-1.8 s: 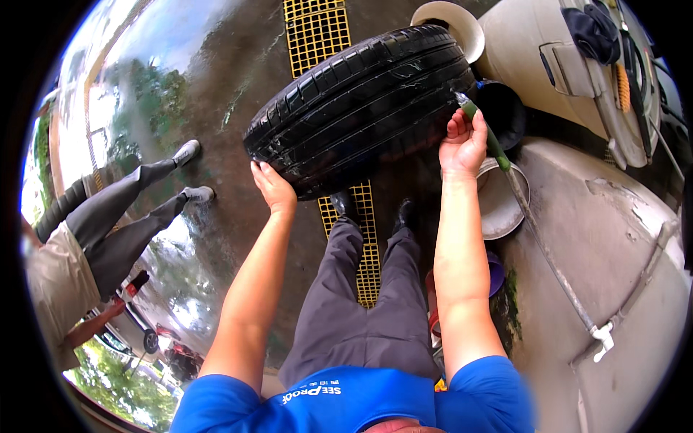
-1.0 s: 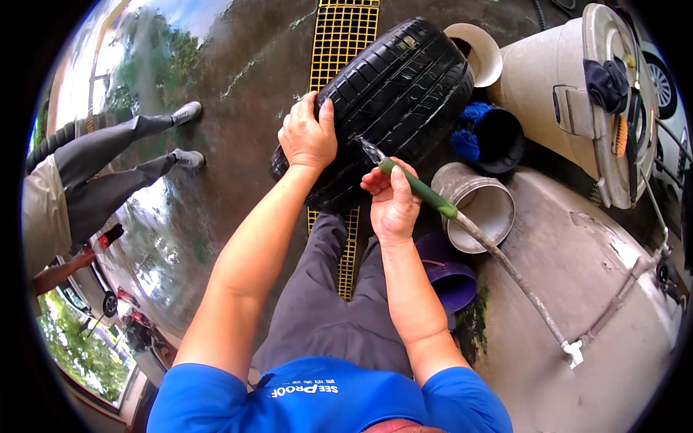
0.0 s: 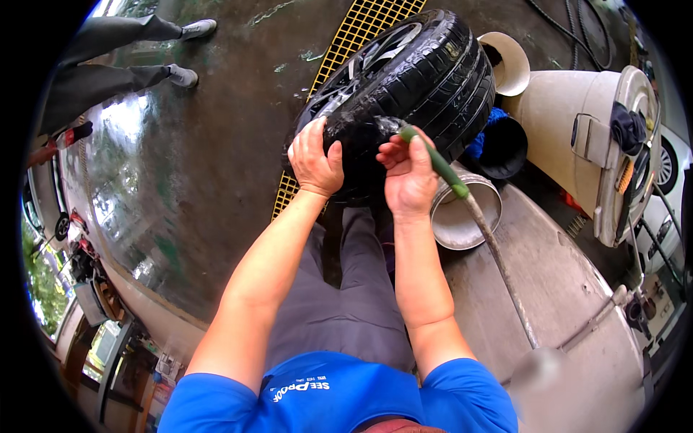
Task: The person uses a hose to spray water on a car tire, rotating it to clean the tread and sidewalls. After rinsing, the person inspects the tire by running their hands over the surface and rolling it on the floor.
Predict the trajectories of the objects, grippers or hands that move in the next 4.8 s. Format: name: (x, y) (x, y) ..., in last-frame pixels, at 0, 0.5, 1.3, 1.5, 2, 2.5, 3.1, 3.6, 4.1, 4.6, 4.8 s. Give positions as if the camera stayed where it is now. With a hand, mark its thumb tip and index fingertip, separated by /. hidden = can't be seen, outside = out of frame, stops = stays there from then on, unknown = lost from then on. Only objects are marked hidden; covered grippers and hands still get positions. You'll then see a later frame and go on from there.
black car tire with alloy rim: (390, 100) (363, 112) (344, 103) (336, 103) (329, 118) (312, 127) (315, 134) (332, 148) (328, 159) stops
water hose with green tip: (484, 225) (480, 224) (474, 243) (487, 227) (468, 235) (465, 242) (468, 250) (430, 270) (446, 258) (462, 252) (463, 252)
left hand: (342, 141)/(322, 117) (306, 155)/(293, 134) (280, 70)/(278, 68) (263, 81)/(263, 76) (250, 117)/(257, 107) (231, 142)/(239, 132) (249, 124)/(250, 122) (283, 162)/(272, 149) (320, 181)/(303, 162) (328, 181)/(307, 162) (329, 183)/(308, 163)
right hand: (424, 139)/(415, 125) (442, 125)/(424, 119) (399, 161)/(391, 150) (437, 128)/(427, 118) (405, 146)/(395, 137) (410, 154)/(398, 147) (399, 163)/(389, 153) (342, 219)/(333, 208) (390, 178)/(371, 171) (426, 160)/(409, 154) (427, 160)/(411, 154)

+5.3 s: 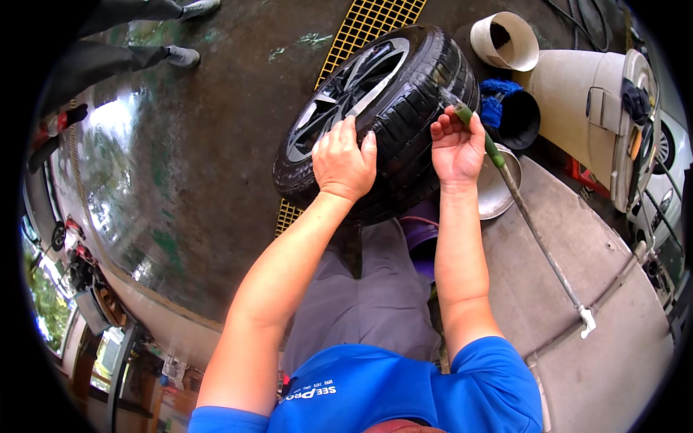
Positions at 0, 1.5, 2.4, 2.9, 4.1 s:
black car tire with alloy rim: (379, 117) (319, 114) (333, 126) (330, 139) (340, 147)
water hose with green tip: (519, 204) (510, 207) (512, 215) (505, 212) (495, 223)
left hand: (370, 135)/(350, 118) (233, 127)/(243, 127) (281, 96)/(261, 93) (280, 128)/(260, 120) (332, 159)/(301, 136)
right hand: (476, 117)/(461, 109) (447, 134)/(435, 127) (430, 148)/(418, 139) (428, 148)/(416, 140) (405, 173)/(392, 163)

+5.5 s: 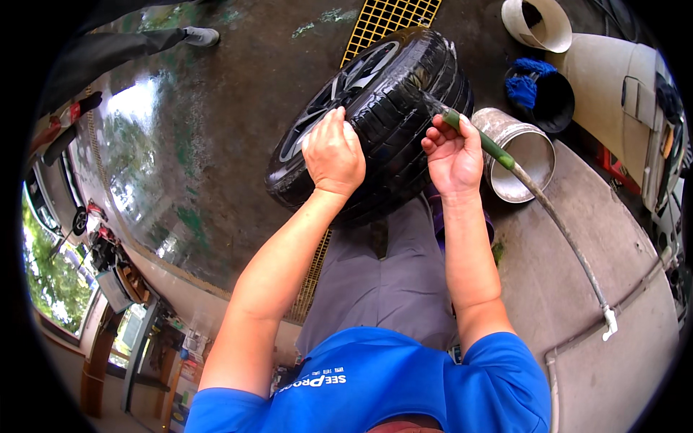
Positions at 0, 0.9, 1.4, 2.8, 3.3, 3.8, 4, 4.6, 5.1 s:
black car tire with alloy rim: (374, 121) (382, 120) (369, 131) (293, 127) (291, 132) (292, 131) (298, 127) (354, 97) (403, 15)
water hose with green tip: (544, 201) (551, 197) (549, 193) (538, 192) (556, 214) stops
left hand: (347, 124)/(342, 109) (355, 125)/(349, 108) (307, 148)/(304, 129) (200, 177)/(202, 169) (200, 189)/(201, 183) (202, 187)/(203, 180) (203, 181)/(205, 172) (274, 82)/(273, 81) (323, 18)/(313, 2)
right hand: (464, 120)/(449, 114) (476, 100)/(461, 96) (480, 98)/(467, 96) (468, 116)/(457, 114) (580, 239)/(590, 239) (618, 320)/(622, 326) (633, 319)/(635, 323) (383, 109)/(424, 116) (459, 49)/(468, 41)

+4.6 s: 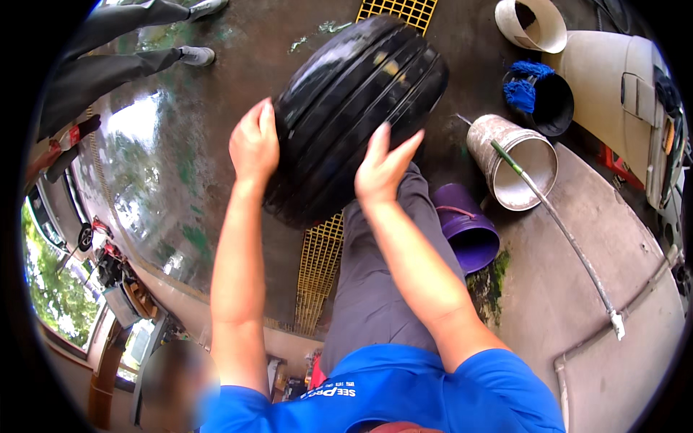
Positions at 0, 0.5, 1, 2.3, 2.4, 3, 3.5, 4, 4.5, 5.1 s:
black car tire with alloy rim: (349, 117) (393, 28) outside hidden hidden hidden hidden hidden hidden hidden
left hand: (266, 106)/(266, 105) (310, 38)/(300, 20) outside unknown
right hand: (379, 129)/(421, 131) (453, 61)/(462, 50) (480, 4)/(500, 17) outside outside unknown

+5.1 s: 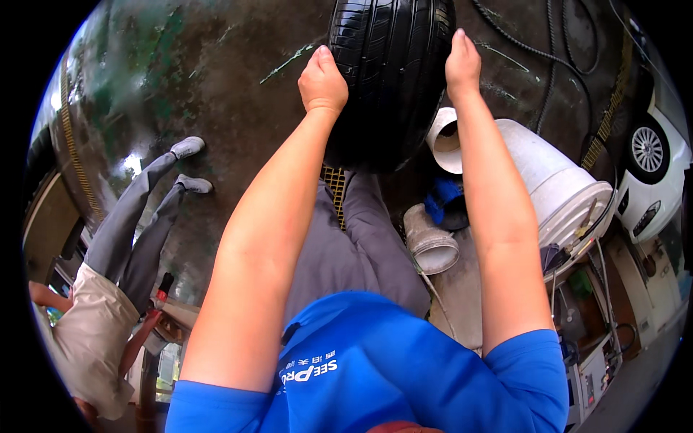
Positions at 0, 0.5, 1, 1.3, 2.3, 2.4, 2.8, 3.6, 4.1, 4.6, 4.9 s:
black car tire with alloy rim: (388, 78) (398, 57) (397, 41) (402, 35) (402, 16) (399, 16) (395, 15) (400, 11) outside outside outside
left hand: (324, 48)/(326, 51) (334, 20)/(334, 30) (334, 9)/(335, 19) (338, 2)/(341, 13) outside outside outside outside outside outside outside
right hand: (457, 33)/(452, 35) (424, 94)/(454, 87) (426, 81)/(455, 76) (430, 75)/(459, 70) (436, 48)/(463, 47) (434, 44)/(460, 44) (434, 33)/(461, 36) (457, 12)/(468, 17) outside outside outside

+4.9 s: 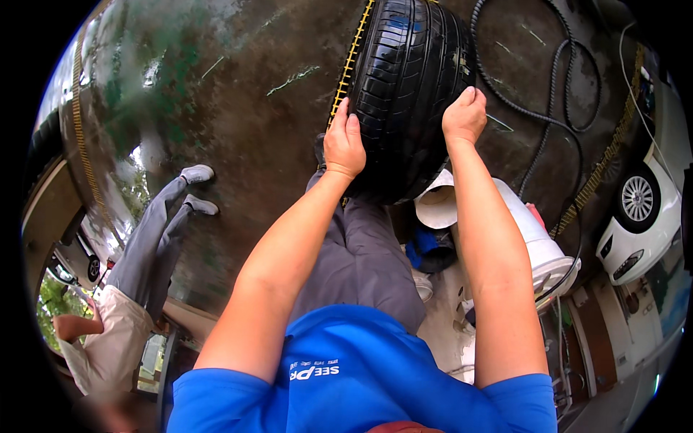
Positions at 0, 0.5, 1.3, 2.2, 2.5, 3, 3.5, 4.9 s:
black car tire with alloy rim: (407, 97) (405, 99) (404, 87) (418, 70) (427, 65) (418, 52) (420, 47) outside
left hand: (354, 116)/(346, 99) (351, 111)/(344, 95) (348, 47)/(343, 45) (356, 30)/(362, 29) (360, 87)/(354, 74) (348, 67)/(347, 58) unknown
right hand: (470, 86)/(474, 89) (469, 82)/(472, 85) (439, 119)/(456, 112) (476, 70)/(480, 73) (490, 52)/(488, 57) (482, 32)/(482, 44) (487, 31)/(485, 42) (453, 23)/(465, 28)

